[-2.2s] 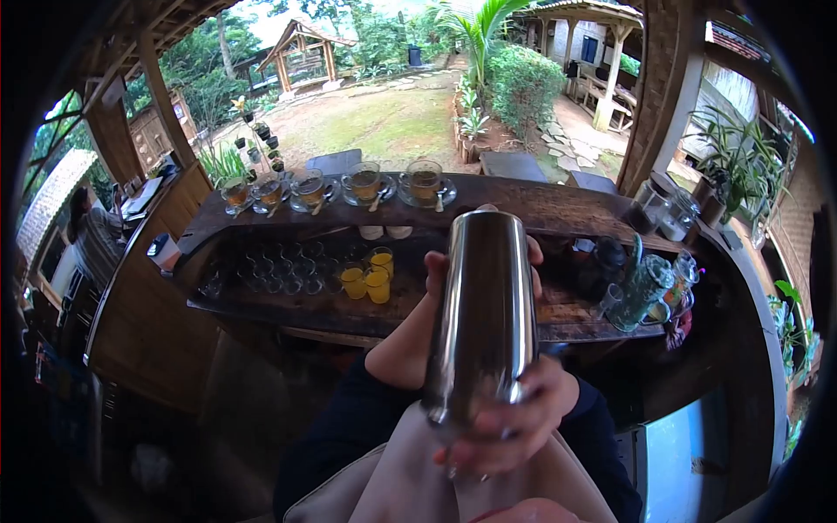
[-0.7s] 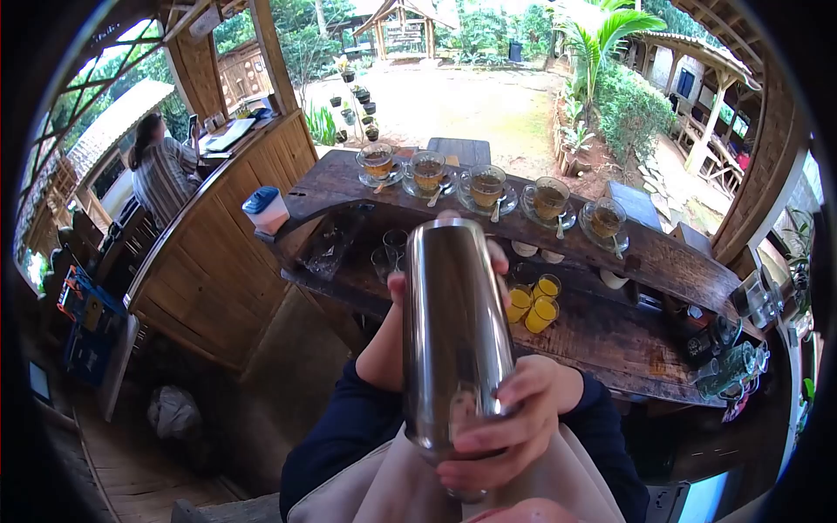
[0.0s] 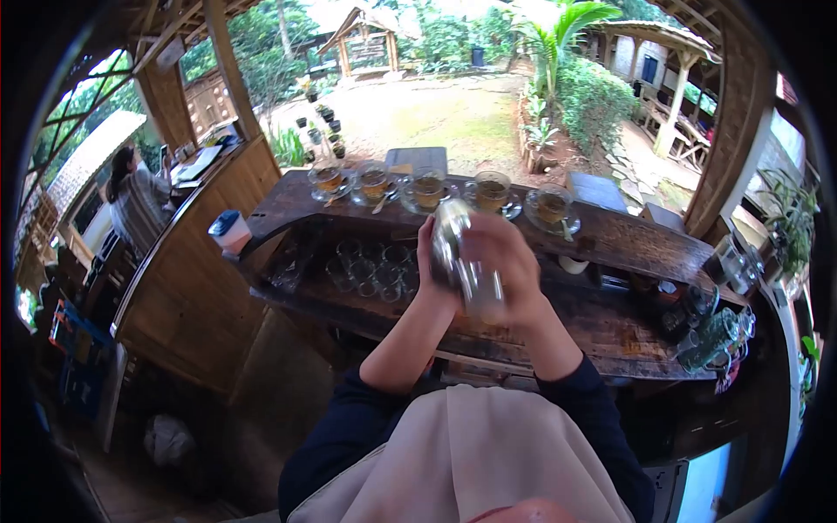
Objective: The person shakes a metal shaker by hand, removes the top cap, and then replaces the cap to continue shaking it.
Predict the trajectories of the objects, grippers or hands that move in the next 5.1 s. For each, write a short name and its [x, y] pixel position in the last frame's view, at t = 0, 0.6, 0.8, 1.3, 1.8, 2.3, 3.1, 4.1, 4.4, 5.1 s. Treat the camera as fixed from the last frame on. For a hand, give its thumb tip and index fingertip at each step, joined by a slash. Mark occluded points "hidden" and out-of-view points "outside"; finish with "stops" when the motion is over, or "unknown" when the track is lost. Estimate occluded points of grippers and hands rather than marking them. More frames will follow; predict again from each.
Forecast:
stainless steel cocktail shaker: [466, 259] [675, 232] [763, 338] hidden hidden hidden [807, 283] [527, 181] [407, 285] [314, 234]
left hand: [427, 220]/[467, 210] [620, 220]/[640, 223] [735, 225]/[756, 239] unknown
right hand: [461, 289]/[465, 251] [690, 254]/[702, 219] [754, 393]/[766, 421] unknown

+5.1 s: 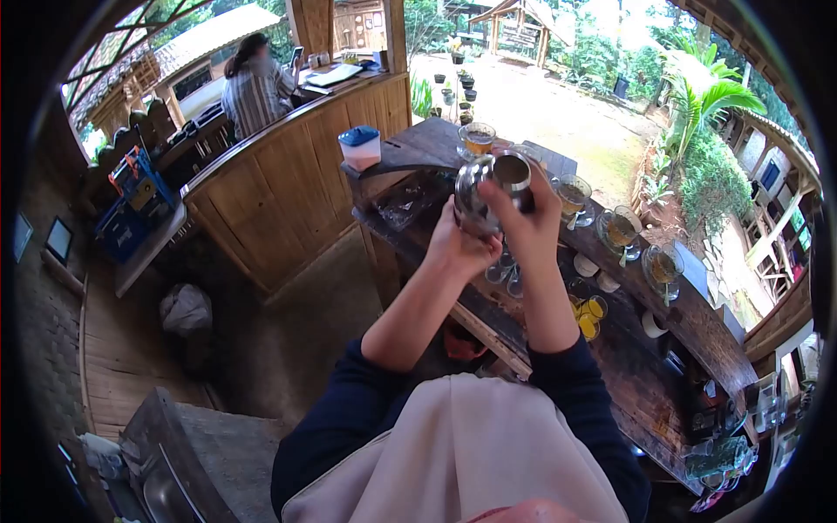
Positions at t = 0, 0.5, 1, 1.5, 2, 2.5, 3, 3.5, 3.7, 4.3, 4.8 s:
stainless steel cocktail shaker: [489, 190] [518, 207] [585, 243] [685, 299] [740, 391] [723, 402] [695, 356] [653, 322] [683, 348] [655, 411] [647, 410]
left hand: [456, 194]/[488, 199] [494, 209]/[523, 216] [561, 241]/[584, 255] [660, 261]/[682, 275] [733, 348]/[744, 361] [713, 359]/[726, 372] [661, 323]/[684, 328] [627, 283]/[644, 289] [639, 266]/[669, 257] [644, 482]/[627, 504] [628, 492]/[612, 521]
right hand: [474, 202]/[492, 168] [502, 228]/[519, 192] [590, 252]/[602, 229] [679, 331]/[701, 304] [737, 415]/[758, 397] [720, 428]/[745, 404] [705, 389]/[725, 360] [661, 351]/[685, 318] [668, 435]/[712, 414] [701, 334]/[653, 290] [685, 381]/[648, 294]

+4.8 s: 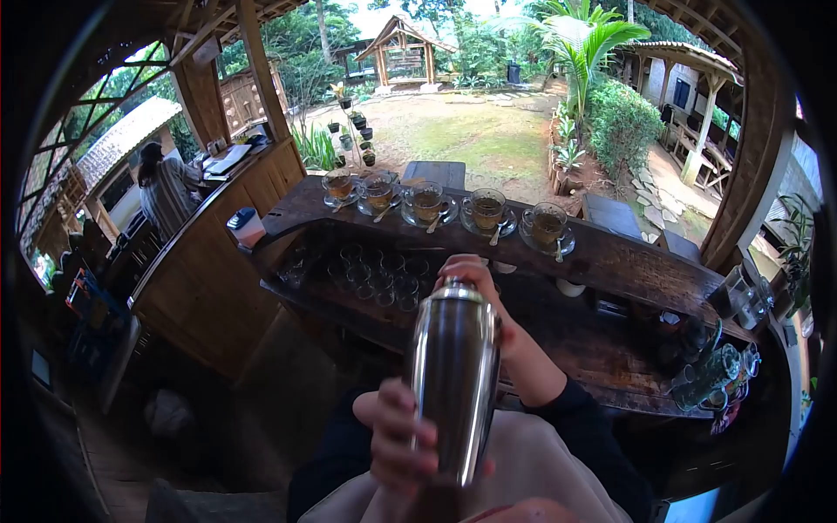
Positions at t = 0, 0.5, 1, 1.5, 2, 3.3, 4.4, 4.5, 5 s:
stainless steel cocktail shaker: [452, 382] [428, 334] [436, 336] [502, 312] [532, 369] [469, 344] [532, 416] [524, 351] [534, 341]
left hand: [494, 472]/[396, 500] [475, 404]/[384, 410] [490, 397]/[417, 412] [530, 355]/[492, 346] [579, 421]/[527, 448] [505, 402]/[438, 404] [533, 490]/outside [546, 393]/[544, 392] [568, 379]/[550, 343]
right hand: [518, 338]/[447, 267] [483, 309]/[429, 240] [494, 324]/[420, 260] [546, 249]/[482, 246] [577, 311]/[504, 260] [503, 277]/[457, 266] [586, 353]/[501, 314] [544, 286]/[487, 285] [562, 292]/[511, 283]

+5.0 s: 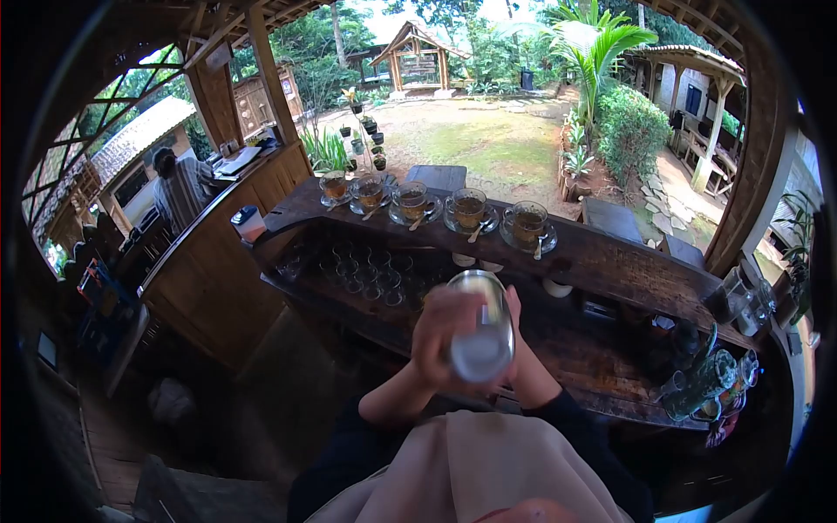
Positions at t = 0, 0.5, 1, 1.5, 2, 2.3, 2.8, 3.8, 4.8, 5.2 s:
stainless steel cocktail shaker: [477, 327] [466, 306] [441, 297] [449, 285] [480, 285] [417, 343] [424, 335] [394, 347] [466, 356] [467, 305]
left hand: [503, 365]/[466, 320] [485, 325]/[457, 284] [449, 320]/[421, 271] [473, 312]/[429, 252] [486, 315]/[463, 274] [443, 417]/[407, 433] [435, 413]/[388, 437] [344, 441]/[322, 446] [490, 438]/[440, 469] [499, 344]/[440, 303]
right hand: [518, 282]/[470, 273] [477, 269]/[440, 277] [452, 257]/[406, 282] [480, 248]/[443, 254] [499, 258]/[456, 262] [475, 289]/[411, 258] [487, 268]/[433, 233] [450, 331]/[416, 250] [530, 308]/[463, 247] [506, 263]/[467, 261]

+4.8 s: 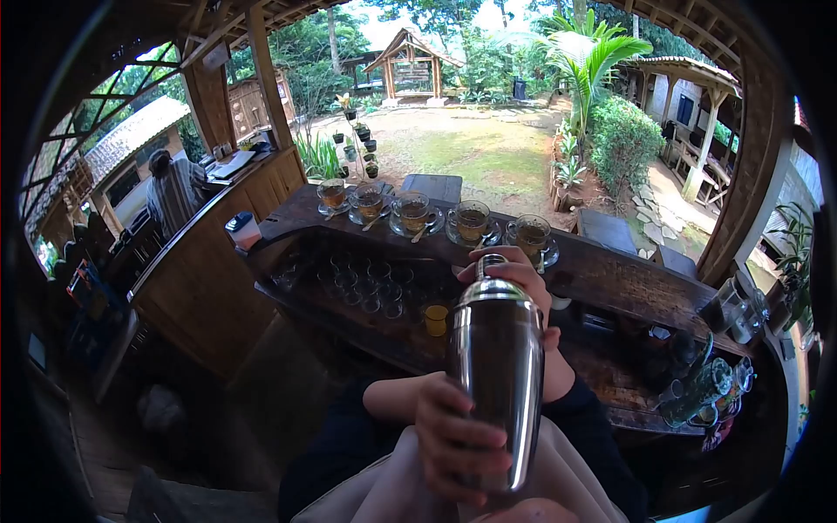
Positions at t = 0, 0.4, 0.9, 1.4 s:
stainless steel cocktail shaker: [496, 379] [482, 323] [459, 301] [486, 276]
left hand: [518, 456]/[475, 491] [519, 362]/[466, 325] [493, 341]/[435, 285] [441, 276]/[471, 274]
right hand: [557, 329]/[488, 268] [517, 280]/[476, 277] [499, 265]/[465, 259] [494, 258]/[520, 236]

